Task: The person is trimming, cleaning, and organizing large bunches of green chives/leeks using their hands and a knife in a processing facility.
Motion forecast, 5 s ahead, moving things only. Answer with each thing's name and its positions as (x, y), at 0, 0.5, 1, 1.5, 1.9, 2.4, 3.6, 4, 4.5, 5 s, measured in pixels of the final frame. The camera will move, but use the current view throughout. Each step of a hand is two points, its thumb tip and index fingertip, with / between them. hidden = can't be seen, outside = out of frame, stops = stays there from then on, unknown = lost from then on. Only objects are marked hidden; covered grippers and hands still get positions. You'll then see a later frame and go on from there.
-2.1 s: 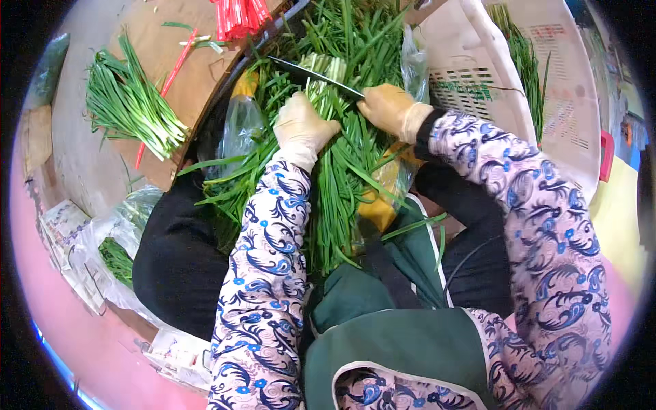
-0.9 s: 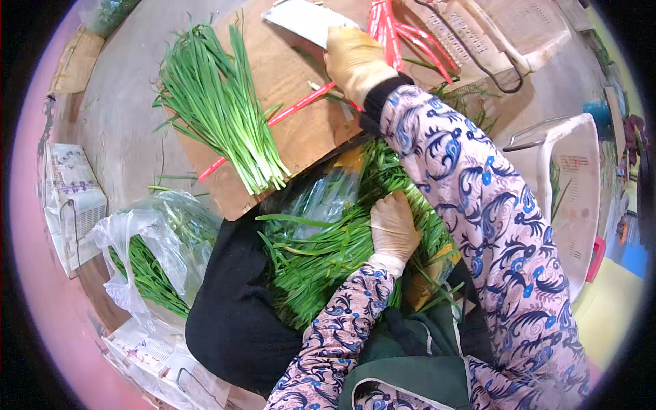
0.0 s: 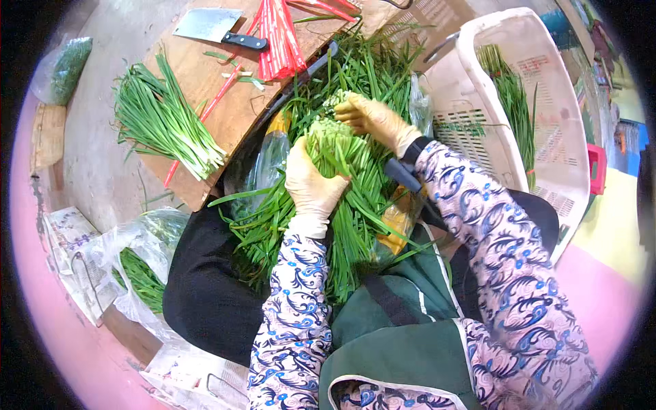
large bunch of green chives: (336, 200) (338, 209) (322, 210) (323, 203) (315, 207) (315, 207) (361, 224) (379, 220) (387, 211) (387, 209)
small bunch of green chives: hidden hidden hidden hidden hidden hidden hidden (324, 174) (310, 172) (315, 169)
left hand: (346, 166)/(309, 137) (323, 168)/(288, 138) (306, 172)/(271, 145) (308, 171)/(273, 145) (296, 171)/(266, 150) (300, 173)/(276, 152) (355, 217)/(321, 166) (336, 147)/(322, 139) (347, 150)/(331, 144) (344, 156)/(318, 144)
right hand: (349, 93)/(334, 111) (365, 121)/(370, 136) (343, 131)/(341, 130) (326, 137)/(336, 137) (330, 135)/(336, 137) (303, 129)/(301, 133) (320, 183)/(309, 153) (400, 173)/(382, 153) (399, 165)/(380, 148) (395, 162)/(375, 146)

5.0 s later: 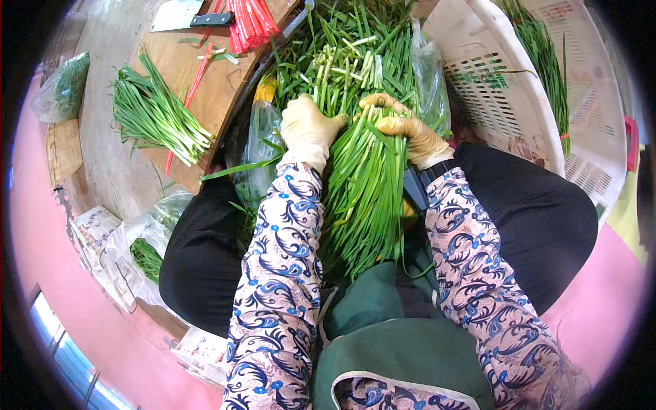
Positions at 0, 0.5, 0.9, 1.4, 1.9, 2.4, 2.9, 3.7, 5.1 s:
cleaver with black handle: (184, 15) (184, 15) (184, 15) (184, 15) (184, 15) (184, 15) (207, 2) hidden (368, 85)
small bunch of green chives: (308, 133) (308, 121) (310, 119) (308, 116) (317, 110) (312, 151) (333, 148) (324, 149) (326, 124)
left hand: (338, 117)/(309, 107) (324, 117)/(316, 99) (333, 116)/(317, 99) (322, 110)/(313, 94) (337, 110)/(331, 99) (352, 115)/(335, 98) (332, 127)/(318, 125) (353, 111)/(337, 111) (343, 109)/(334, 108)
right hand: (386, 123)/(365, 105) (375, 124)/(353, 99) (375, 124)/(355, 101) (380, 126)/(363, 102) (393, 91)/(410, 62) (349, 90)/(341, 85) (213, 51)/(207, 41) outside (437, 113)/(434, 91)

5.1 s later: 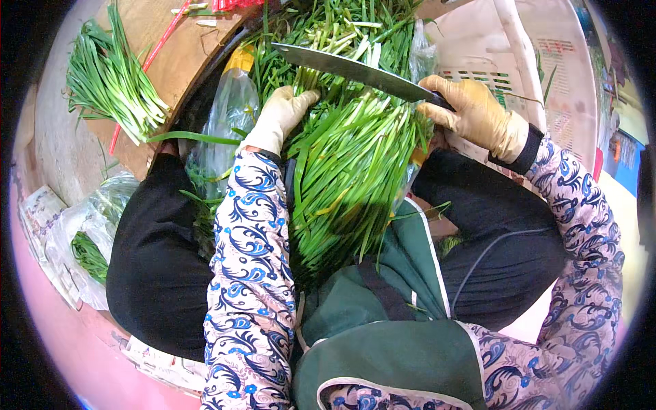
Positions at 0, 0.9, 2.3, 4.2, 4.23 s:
cleaver with black handle: (354, 72) (334, 70) outside outside outside
small bunch of green chives: (292, 108) (301, 127) (259, 146) (287, 100) (287, 101)
left hand: (315, 94)/(302, 92) (331, 102)/(315, 98) (302, 101)/(296, 75) (290, 103)/(285, 85) (284, 103)/(280, 87)
right hand: (423, 111)/(421, 89) (387, 95)/(397, 82) (357, 2)/outside (310, 70)/(308, 62) (311, 73)/(309, 65)

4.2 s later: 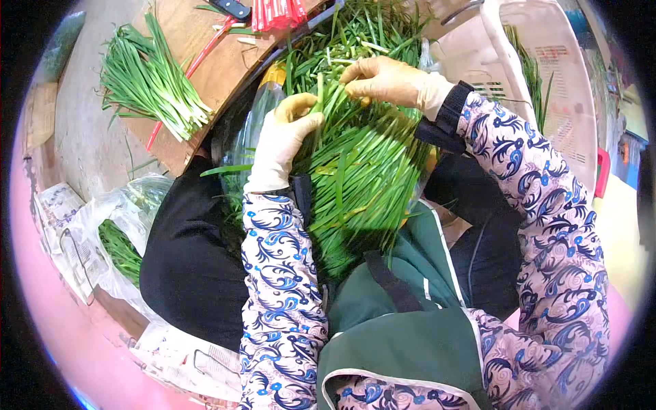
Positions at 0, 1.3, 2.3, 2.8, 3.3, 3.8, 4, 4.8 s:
small bunch of green chives: (323, 118) (312, 118) (320, 116) (316, 111) (314, 106) (318, 125) (326, 126) (326, 127)
left hand: (320, 119)/(316, 104) (336, 117)/(329, 100) (329, 113)/(321, 96) (325, 111)/(316, 95) (323, 110)/(311, 90) (307, 112)/(306, 102) (324, 111)/(319, 100) (323, 110)/(319, 99)
right hand: (347, 92)/(344, 83) (333, 105)/(320, 96) (342, 109)/(352, 104) (333, 69)/(337, 55) (296, 110)/(327, 85) (327, 100)/(326, 93) (336, 95)/(329, 92) (339, 102)/(332, 95)

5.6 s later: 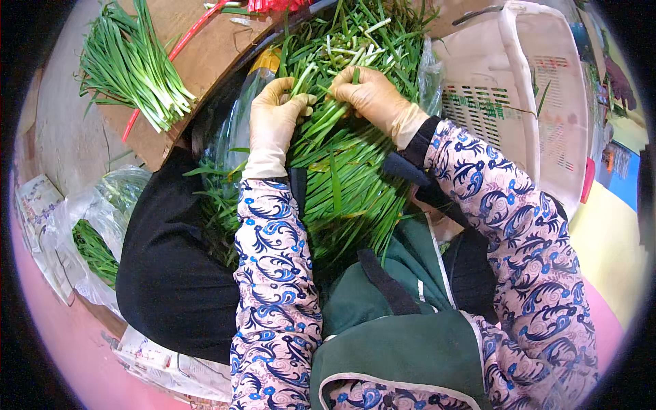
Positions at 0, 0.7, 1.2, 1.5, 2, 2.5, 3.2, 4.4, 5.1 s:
large bunch of green chives: (354, 190) (354, 190) (354, 190) (354, 190) (354, 190) (354, 190) (354, 190) (342, 141) (331, 140)
small bunch of green chives: (322, 121) (316, 119) (319, 116) (317, 100) (314, 68) (322, 89) (360, 207) hidden hidden
left hand: (311, 98)/(307, 85) (304, 109)/(297, 100) (308, 109)/(303, 97) (298, 115)/(295, 106) (281, 107)/(279, 105) (265, 117)/(256, 109) (502, 117)/outside (358, 111)/(332, 74) (354, 102)/(340, 86)
right hand: (329, 93)/(329, 92) (317, 84)/(322, 90) (315, 78)/(325, 85) (321, 51)/(326, 52) outside unknown

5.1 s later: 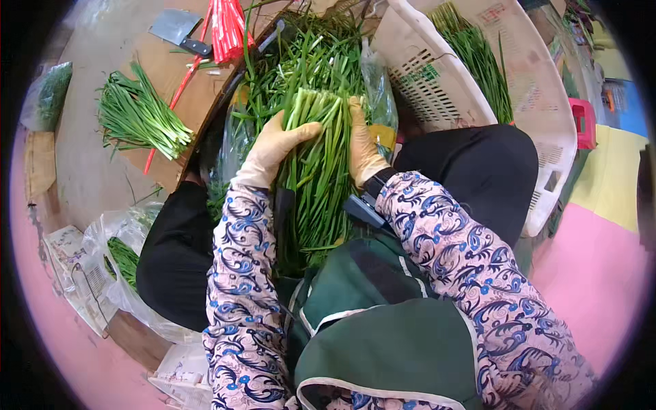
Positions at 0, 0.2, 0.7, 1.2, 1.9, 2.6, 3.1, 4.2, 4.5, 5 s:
large bunch of green chives: (316, 169) (291, 179) (259, 191) (276, 183) (286, 181) (282, 187) (284, 180) (289, 182) (303, 158) (315, 122)
medium bunch of green chives: hidden hidden hidden hidden hidden hidden hidden hidden (196, 199) (136, 235)
left hand: (319, 127)/(314, 113) (279, 138)/(283, 120) (239, 143)/(249, 126) (256, 134)/(261, 125) (262, 146)/(264, 120) (282, 143)/(276, 108) (257, 128)/(253, 108) (243, 118)/(241, 102) (151, 136)/(162, 117) unknown
right hand: (358, 98)/(323, 106) (317, 101)/(293, 102) (232, 164)/(283, 102) (261, 142)/(276, 103) (287, 131)/(278, 115) (285, 133)/(276, 117) (294, 124)/(284, 118) (317, 105)/(320, 95) (330, 73)/(328, 67) outside

